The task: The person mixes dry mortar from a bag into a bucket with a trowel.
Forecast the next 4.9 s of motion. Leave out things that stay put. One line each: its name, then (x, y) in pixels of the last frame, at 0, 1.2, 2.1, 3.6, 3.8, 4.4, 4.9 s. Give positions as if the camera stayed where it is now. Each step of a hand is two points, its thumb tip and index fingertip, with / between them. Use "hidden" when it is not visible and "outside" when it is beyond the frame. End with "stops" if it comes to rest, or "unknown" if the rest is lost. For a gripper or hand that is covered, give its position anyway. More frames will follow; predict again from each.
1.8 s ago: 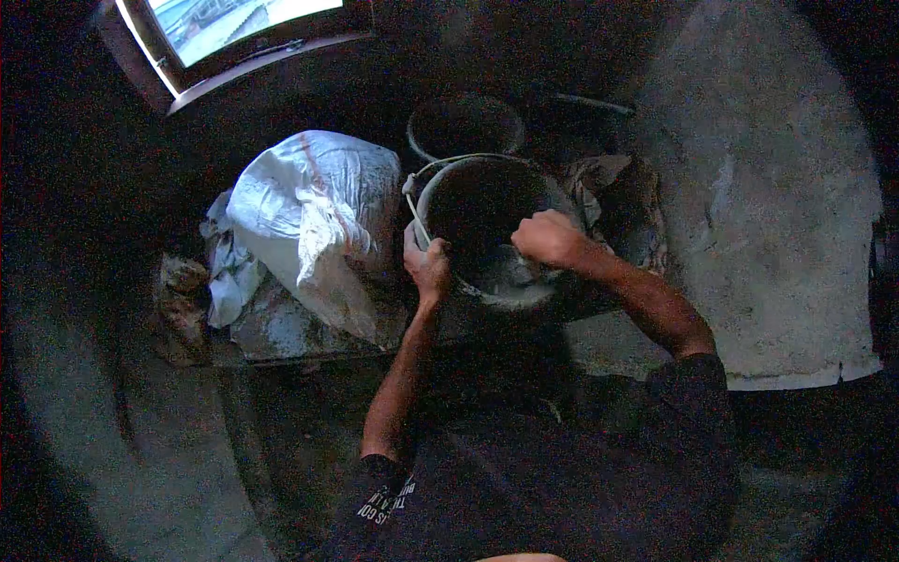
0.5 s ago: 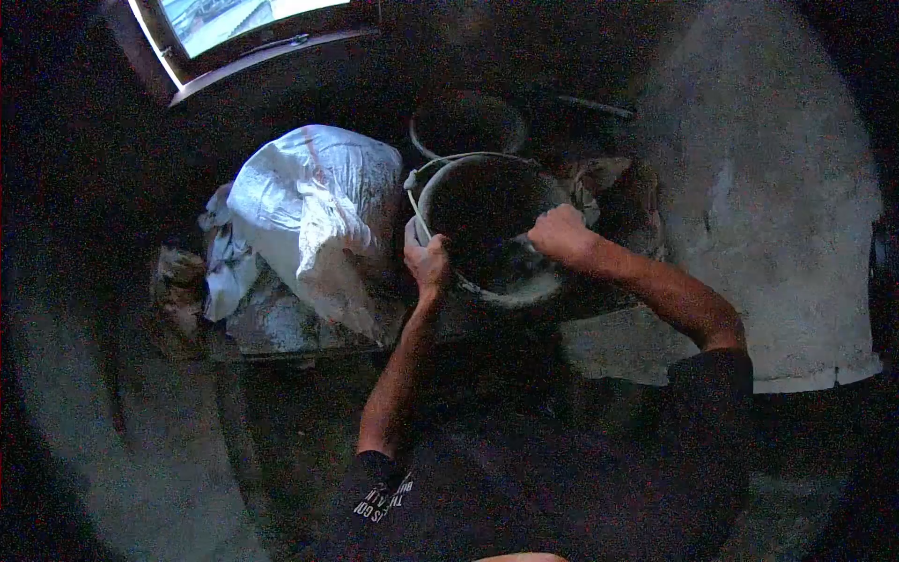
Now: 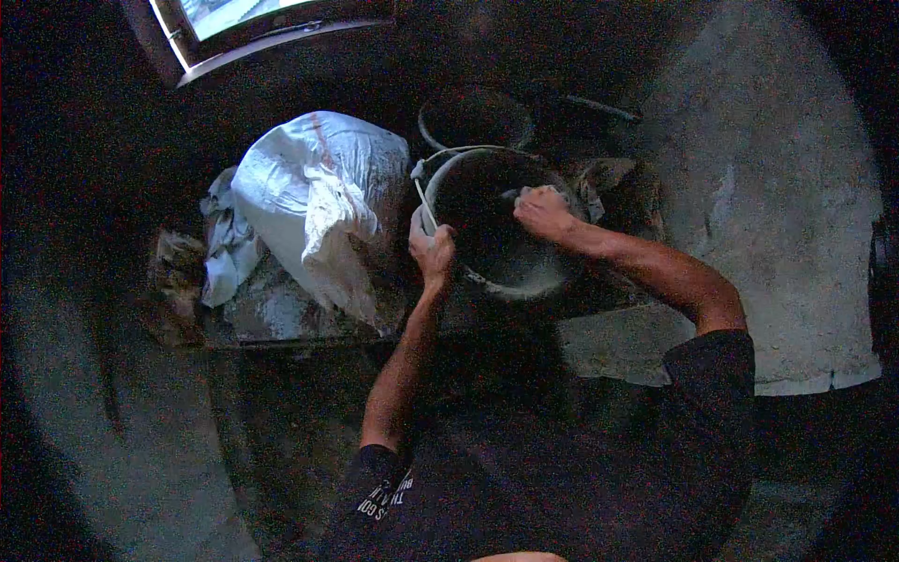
small metal trowel: (511, 197) (536, 232) hidden hidden (523, 234) (512, 194) (544, 229)
right hand: (524, 218)/(527, 213) (544, 223)/(546, 220) (547, 225)/(548, 225) (535, 237)/(541, 237) (532, 225)/(535, 223) (533, 199)/(537, 198) (555, 223)/(558, 218)

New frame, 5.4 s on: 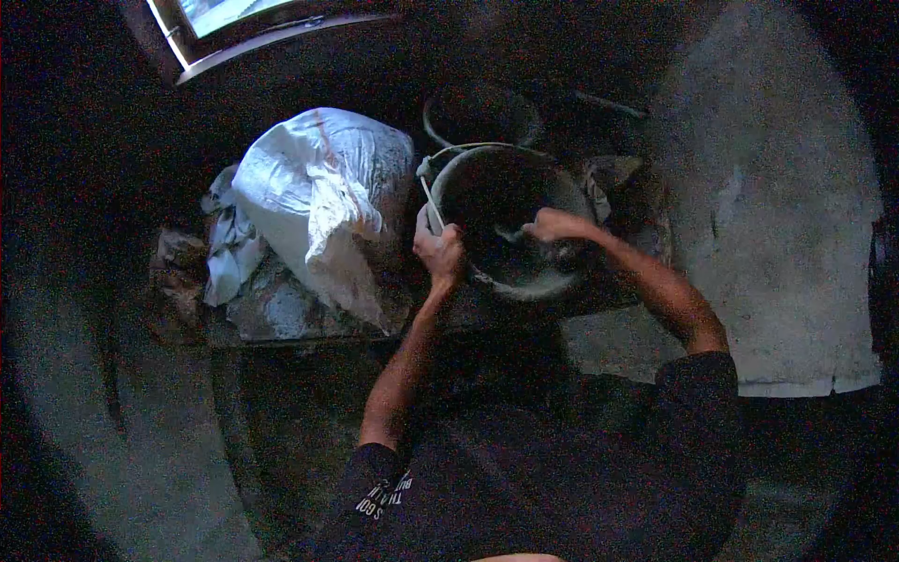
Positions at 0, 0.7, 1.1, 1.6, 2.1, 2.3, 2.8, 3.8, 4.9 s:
small metal trowel: (515, 235) (519, 267) (540, 253) (535, 225) (515, 267) (514, 252) (537, 224) (524, 252) (524, 272)
right hand: (524, 227)/(551, 236) (531, 245)/(548, 262) (537, 221)/(531, 215) (549, 208)/(555, 204) (535, 227)/(536, 233) (540, 232)/(533, 239) (548, 222)/(564, 217) (547, 239)/(554, 244) (547, 239)/(540, 236)

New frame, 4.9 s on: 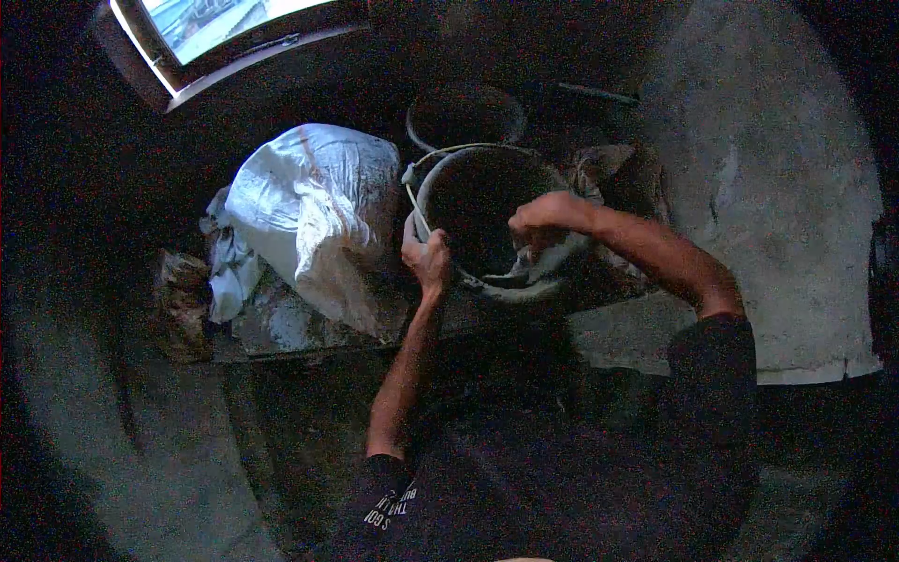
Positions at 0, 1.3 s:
right hand: (537, 238)/(530, 235) (514, 223)/(513, 221)

